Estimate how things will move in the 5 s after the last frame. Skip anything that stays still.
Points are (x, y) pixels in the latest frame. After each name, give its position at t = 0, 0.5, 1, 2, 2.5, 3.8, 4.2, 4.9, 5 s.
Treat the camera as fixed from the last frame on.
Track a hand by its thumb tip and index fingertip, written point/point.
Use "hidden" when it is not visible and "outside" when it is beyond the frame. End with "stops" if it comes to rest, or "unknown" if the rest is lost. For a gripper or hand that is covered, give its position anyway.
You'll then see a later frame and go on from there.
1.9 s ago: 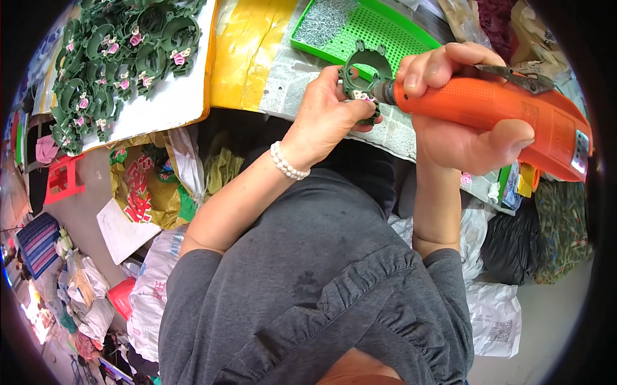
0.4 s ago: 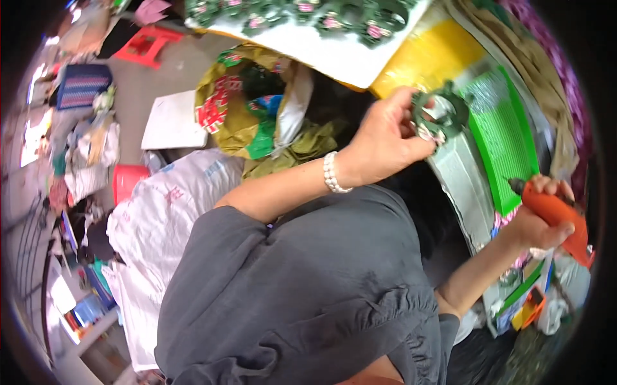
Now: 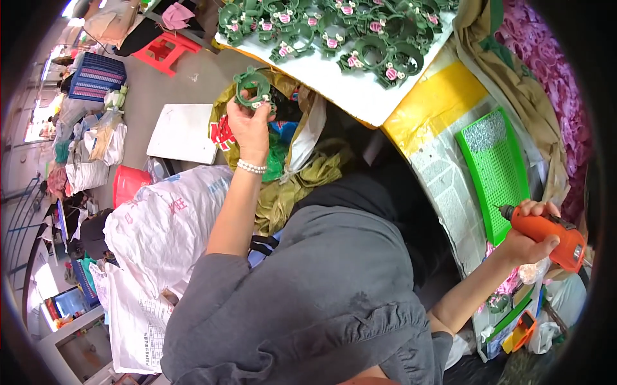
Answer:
orange electric screwdriver: (548, 234) (545, 230) (543, 226) (544, 223) (553, 221) (550, 203) (554, 253) (542, 251) (541, 251)
green plastic ring shell with pink part: hidden hidden hidden (271, 5) (391, 55) (466, 179) (473, 182) stops
left hand: (269, 102)/(251, 90) (263, 60)/(240, 49) (299, 13)/(256, 7) outside/(274, 4) (381, 42)/(406, 54) (464, 202)/(468, 177) (469, 201)/(476, 177) stops

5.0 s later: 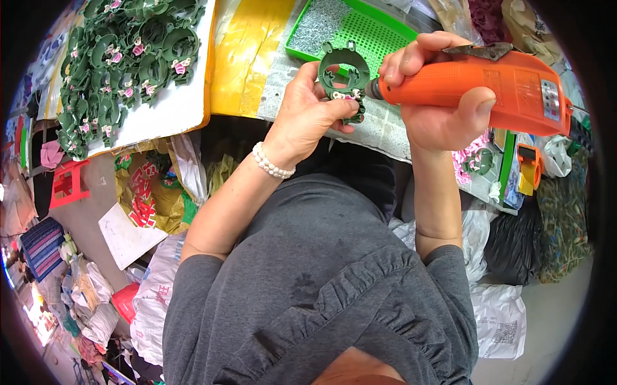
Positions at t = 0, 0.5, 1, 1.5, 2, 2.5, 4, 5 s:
orange electric screwdriver: (477, 89) (499, 94) (455, 34) (449, 34) (485, 52) (485, 96) (488, 67) (478, 60)
green plastic ring shell with pink part: (343, 78) (340, 72) (343, 77) (345, 76) (347, 76) (358, 77) hidden hidden
left hand: (356, 101)/(345, 72) (353, 95)/(344, 68) (354, 100)/(345, 70) (357, 102)/(347, 67) (361, 102)/(347, 70) (371, 101)/(355, 73) (129, 171)/(98, 191) (117, 127)/(100, 127)
right hand: (508, 122)/(427, 36) (534, 131)/(460, 31) (447, 21)/(424, 15) (442, 21)/(420, 15) (509, 59)/(452, 15) (528, 144)/(446, 38) (510, 77)/(457, 31) (492, 61)/(450, 31)

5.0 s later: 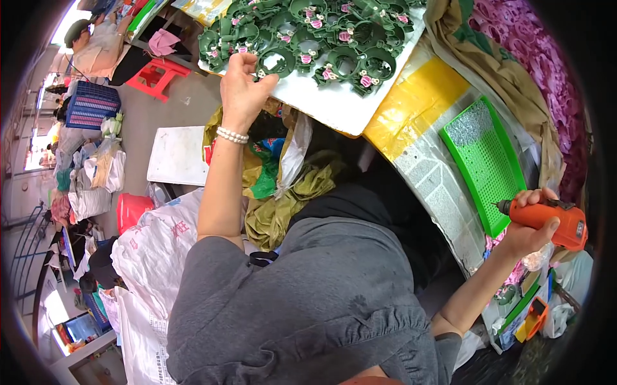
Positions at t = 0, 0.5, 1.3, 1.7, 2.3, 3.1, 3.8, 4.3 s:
orange electric screwdriver: (548, 218) (554, 199) (541, 193) (551, 208) (536, 244) (529, 242) (539, 198) (537, 199)
green plastic ring shell with pink part: (275, 64) (366, 107) (457, 179) (456, 178) (462, 180) (460, 183) (454, 175) (455, 178)
left hand: (275, 74)/(258, 60) (368, 126)/(373, 102) (455, 199)/(458, 175) (452, 201)/(454, 172) (458, 202)/(461, 176) (457, 205)/(461, 175) (451, 197)/(454, 168) (452, 200)/(454, 171)
right hand: (555, 224)/(543, 188) (558, 195)/(544, 168) (541, 184)/(532, 168) (559, 209)/(543, 175) (543, 279)/(536, 201) (531, 277)/(519, 200) (541, 190)/(531, 171) (537, 191)/(529, 173)

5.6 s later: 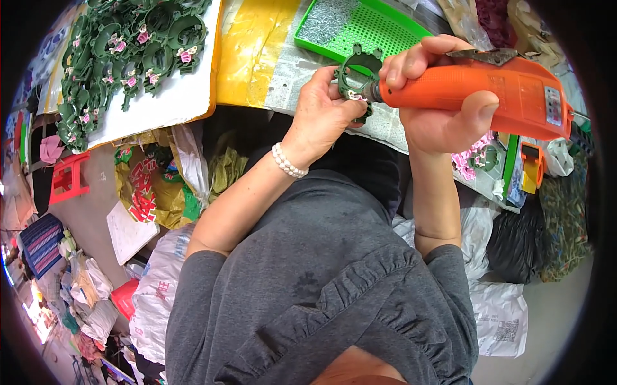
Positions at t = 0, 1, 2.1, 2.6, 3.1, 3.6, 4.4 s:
orange electric screwdriver: (477, 93) (496, 70) (477, 22) (472, 10) (456, 29) stops
green plastic ring shell with pink part: (360, 80) (331, 81) hidden hidden hidden hidden hidden
green plastic ring shell with pink part: (483, 158) (483, 158) (483, 158) (483, 158) (483, 158) (489, 158) (495, 151)
small green plastic piece: hidden hidden hidden (135, 109) (439, 115) (519, 184) (502, 181)
left hand: (366, 103)/(357, 76) (331, 108)/(317, 71) (129, 102)/(124, 93) (151, 102)/(125, 86) (420, 124)/(458, 98) (477, 175)/(491, 152) (486, 162)/(504, 147)
right hand: (512, 134)/(435, 41) (536, 86)/(470, 19) (455, 14)/(455, 5) (439, 15)/(480, 19) (435, 118)/(437, 107) (527, 190)/(526, 183) (506, 187)/(503, 170)

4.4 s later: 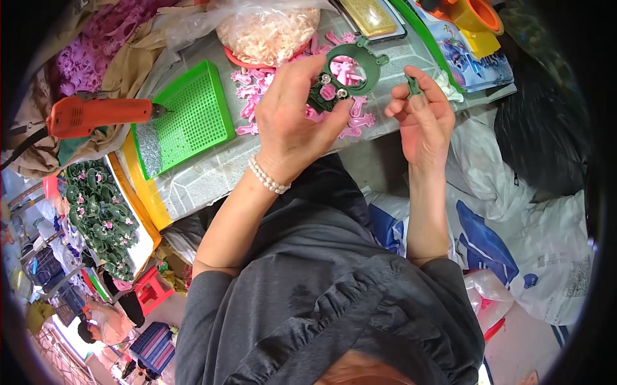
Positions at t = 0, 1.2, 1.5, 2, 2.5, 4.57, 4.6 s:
green plastic ring shell with pink part: (345, 73) (222, 152) (208, 166) (198, 167) (167, 208) (201, 208) (202, 206)
small green plastic piece: (414, 87) (207, 102) (182, 122) (177, 124) (166, 169) (223, 204) (224, 202)
left hand: (344, 101)/(328, 63) (223, 164)/(216, 143) (195, 175)/(207, 154) (196, 179)/(190, 157) (154, 207)/(160, 190) (184, 223)/(189, 189) (185, 222)/(188, 189)
right hand: (423, 90)/(406, 70) (207, 97)/(207, 87) (178, 117)/(182, 112) (174, 115)/(176, 112) (166, 176)/(165, 161) (202, 193)/(206, 195) (204, 189)/(207, 193)

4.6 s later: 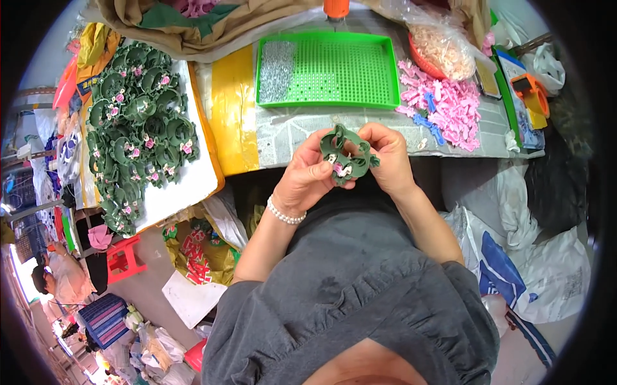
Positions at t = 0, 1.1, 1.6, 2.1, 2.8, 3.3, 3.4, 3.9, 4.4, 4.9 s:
orange electric screwdriver: (335, 8) (335, 8) (335, 8) (335, 8) outside (369, 32) (362, 37) (364, 42) (363, 40) (387, 109)
green plastic ring shell with pink part: (345, 156) (345, 129) (345, 128) (342, 127) (327, 127) (309, 120) (310, 120) (312, 122) (319, 120) (338, 112)
left hand: (328, 163)/(338, 131) (345, 152)/(325, 114) (342, 148)/(326, 116) (342, 144)/(325, 115) (329, 143)/(320, 118) (317, 135)/(305, 117) (316, 135)/(303, 118) (317, 136)/(303, 118) (322, 136)/(306, 117) (341, 131)/(319, 110)
right hand: (353, 140)/(353, 146) (359, 106)/(358, 100) (353, 104)/(352, 99) (354, 102)/(353, 97) outside (347, 27)/(345, 31) (345, 30)/(341, 36) (352, 35)/(346, 37) (359, 31)/(349, 33) (510, 117)/(395, 46)

